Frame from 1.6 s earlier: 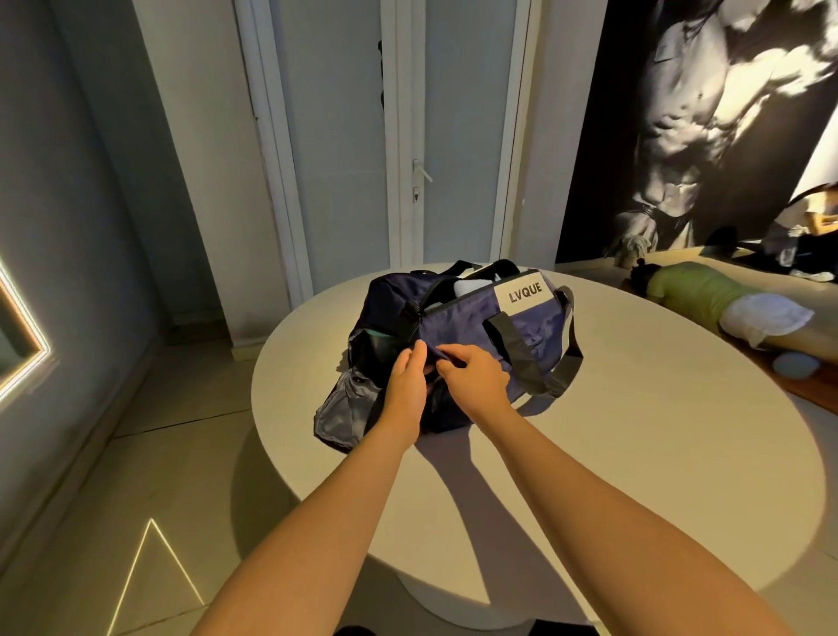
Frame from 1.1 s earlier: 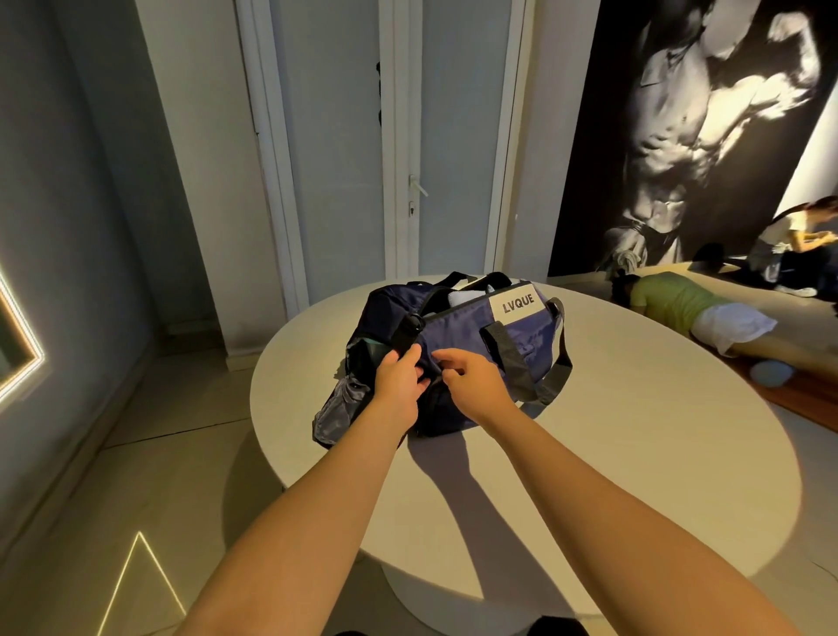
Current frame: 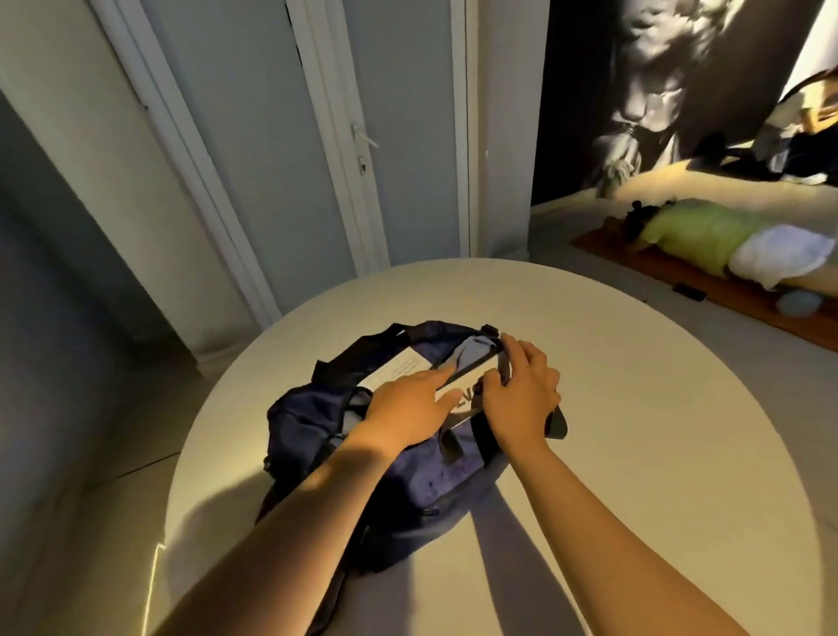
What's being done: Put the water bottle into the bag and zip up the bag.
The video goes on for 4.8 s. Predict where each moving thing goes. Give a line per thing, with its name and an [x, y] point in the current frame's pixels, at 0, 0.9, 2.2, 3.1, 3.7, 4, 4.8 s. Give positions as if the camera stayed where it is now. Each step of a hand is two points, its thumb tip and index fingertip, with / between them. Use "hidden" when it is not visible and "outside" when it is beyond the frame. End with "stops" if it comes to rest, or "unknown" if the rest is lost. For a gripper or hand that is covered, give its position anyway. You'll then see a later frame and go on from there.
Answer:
navy blue duffel bag: [399, 426] [412, 403] [406, 413] [407, 407] [414, 408] [413, 408] [430, 407]
left hand: [458, 389]/[455, 359] [471, 372]/[464, 364] [463, 342]/[468, 344] [477, 336]/[484, 328] [471, 331]/[487, 323] [482, 340]/[496, 326] [490, 354]/[496, 355]
right hand: [497, 371]/[499, 338] [536, 351]/[529, 357] [496, 353]/[486, 348] [498, 350]/[484, 325] [513, 335]/[493, 320] [530, 333]/[504, 310] [532, 328]/[539, 317]

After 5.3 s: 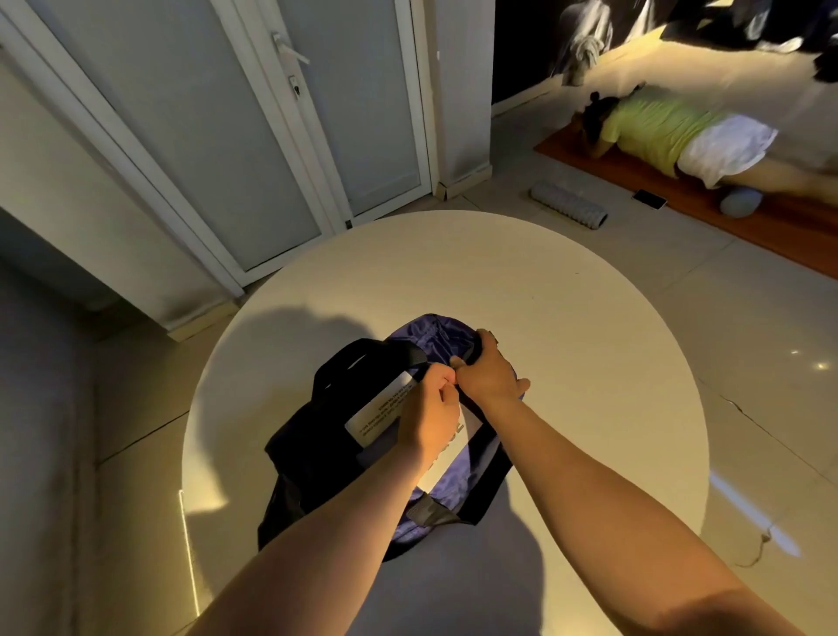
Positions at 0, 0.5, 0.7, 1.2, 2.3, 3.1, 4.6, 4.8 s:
navy blue duffel bag: [395, 430] [395, 434] [391, 436] [391, 441] [388, 442] [377, 439] [386, 440] [392, 439]
left hand: [446, 385]/[456, 389] [430, 402]/[442, 397] [431, 408]/[443, 403] [421, 418]/[438, 418] [398, 457]/[403, 462] [392, 475]/[388, 459] [405, 429]/[418, 400] [413, 419]/[420, 393]
right hand: [462, 363]/[476, 334] [462, 367]/[477, 336] [452, 389]/[438, 384] [464, 406]/[455, 393] [404, 467]/[425, 442] [405, 468]/[411, 451] [444, 450]/[441, 414] [440, 437]/[440, 395]

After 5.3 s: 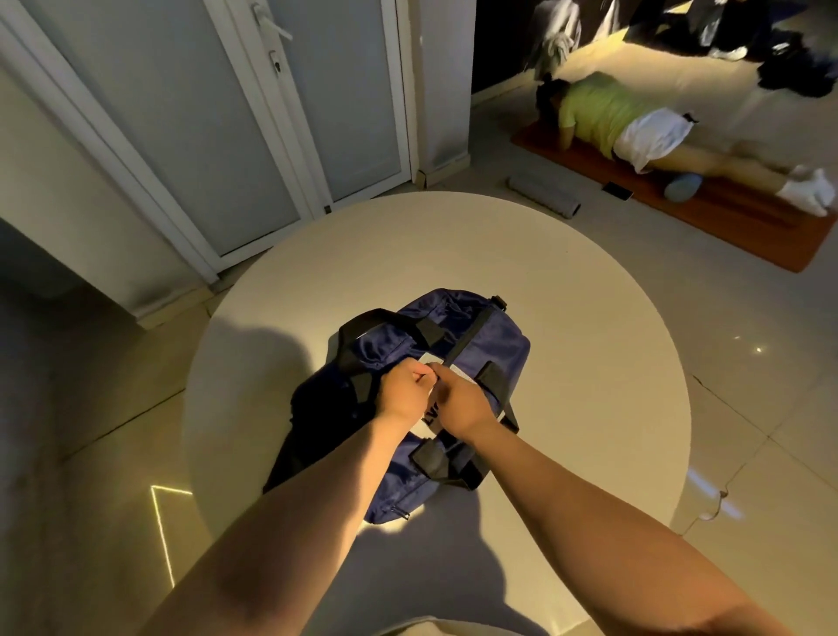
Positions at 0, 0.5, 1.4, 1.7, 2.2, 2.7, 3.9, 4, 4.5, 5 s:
navy blue duffel bag: [412, 393] [400, 400] [386, 409] [377, 416] [385, 426] [393, 427] [389, 416] [389, 415] stops
left hand: [425, 377]/[429, 379] [415, 388]/[419, 378] [361, 424]/[375, 416] [305, 470]/[314, 459] [297, 484]/[308, 473] [328, 487]/[330, 445] [314, 539]/[323, 508] [316, 534]/[320, 503] [308, 533]/[310, 517] [307, 529]/[316, 515]
right hand: [441, 406]/[429, 364] [435, 402]/[421, 373] [394, 428]/[380, 406] [401, 420]/[391, 400] [366, 449]/[354, 452] [367, 470]/[368, 431] [349, 541]/[338, 535] [345, 533]/[335, 527] [341, 518]/[339, 525] [354, 533]/[346, 522]

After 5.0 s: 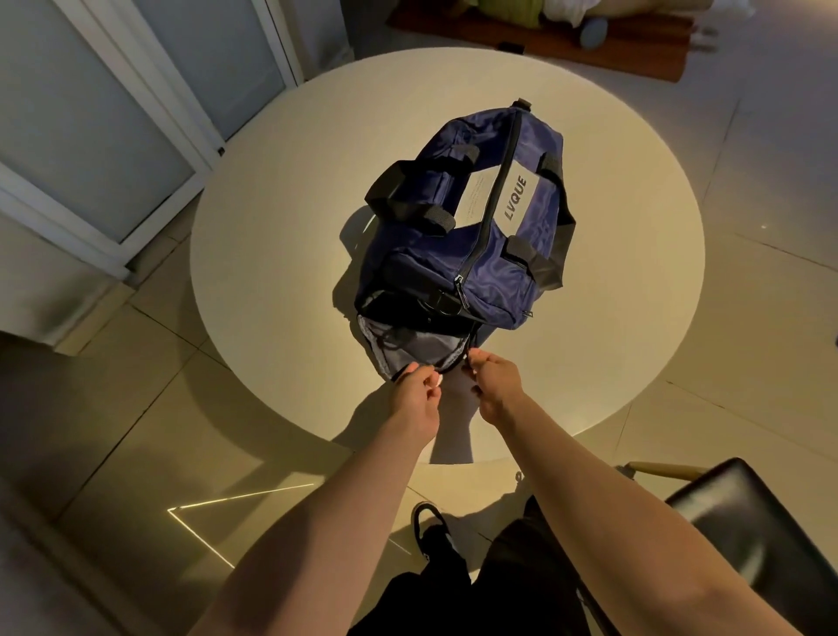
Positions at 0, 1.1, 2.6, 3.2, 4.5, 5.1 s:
navy blue duffel bag: [466, 236] [475, 220] [483, 230] [481, 234] [473, 237] [473, 234]
left hand: [432, 377]/[426, 371] [471, 319]/[490, 269] [486, 304]/[478, 303] [452, 302]/[449, 306] [453, 305]/[451, 311] [397, 306]/[395, 311]
right hand: [474, 364]/[463, 357] [489, 331]/[485, 333] [499, 357]/[496, 348] [526, 339]/[513, 343] [461, 326]/[462, 297] [442, 327]/[443, 288]

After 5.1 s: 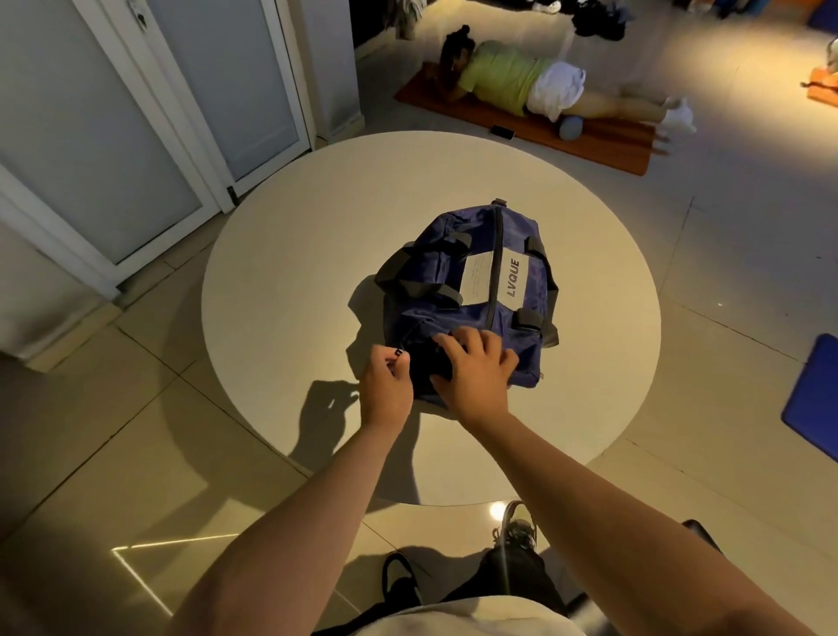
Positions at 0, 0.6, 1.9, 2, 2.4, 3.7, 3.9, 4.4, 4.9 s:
navy blue duffel bag: [471, 299] [467, 301] [444, 320] [444, 324] [448, 333] stops
left hand: [401, 354]/[399, 358] [374, 381]/[372, 385] [530, 265]/[496, 253] [516, 277]/[497, 272] [495, 277]/[479, 270] [542, 332]/[531, 327] [538, 329]/[532, 325] [542, 300]/[516, 290] [526, 287]/[506, 294]
right hand: [439, 376]/[442, 342] [441, 352]/[435, 346] [538, 299]/[533, 303] [547, 306]/[538, 306] [529, 308]/[518, 302] [550, 305]/[548, 307] [553, 301]/[548, 302] [552, 296]/[546, 290] [532, 275]/[523, 269]

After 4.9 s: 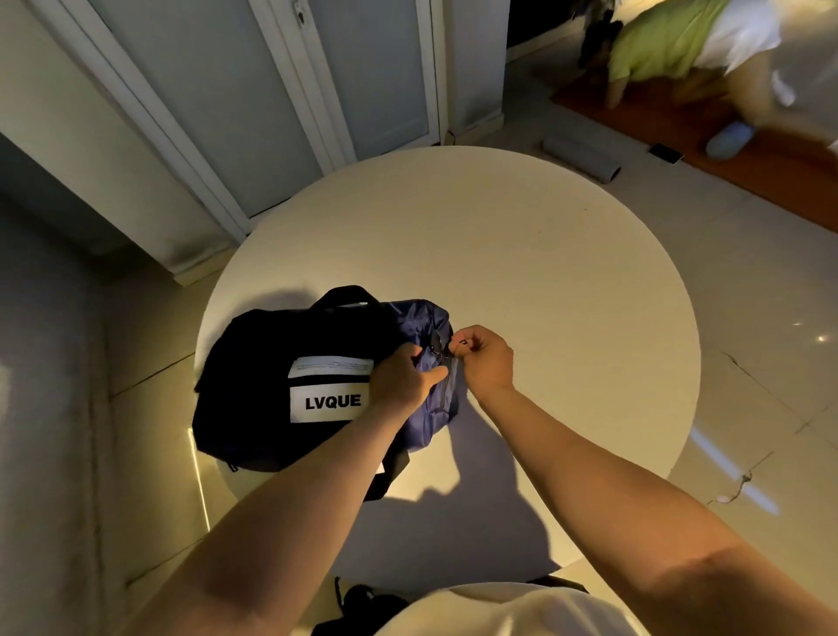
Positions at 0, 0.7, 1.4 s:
navy blue duffel bag: [326, 388] [339, 378] [385, 373]
left hand: [444, 368]/[422, 367] [446, 348]/[427, 361] [501, 336]/[493, 344]
right hand: [467, 356]/[452, 346] [484, 315]/[469, 302] [510, 302]/[516, 292]

